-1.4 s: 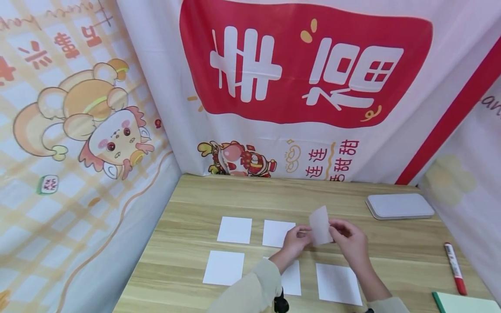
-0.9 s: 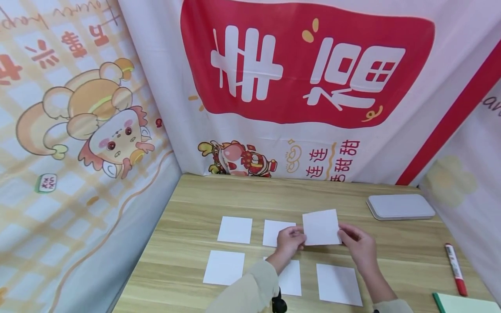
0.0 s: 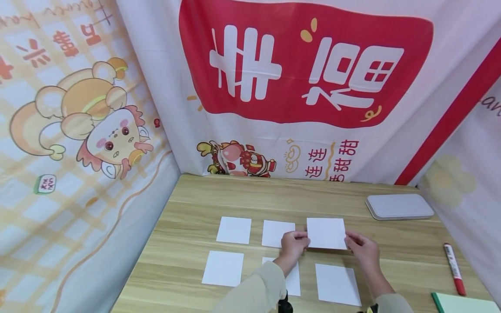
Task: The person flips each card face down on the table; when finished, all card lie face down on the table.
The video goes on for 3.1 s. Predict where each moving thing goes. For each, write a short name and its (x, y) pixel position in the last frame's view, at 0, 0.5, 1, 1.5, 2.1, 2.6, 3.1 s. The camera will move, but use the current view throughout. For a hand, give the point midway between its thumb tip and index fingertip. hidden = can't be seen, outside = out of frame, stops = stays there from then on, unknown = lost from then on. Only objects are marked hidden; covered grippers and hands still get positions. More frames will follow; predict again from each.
left hand: (306, 238) (305, 243) (306, 246) (308, 246) (307, 251) stops
right hand: (341, 233) (343, 240) stops

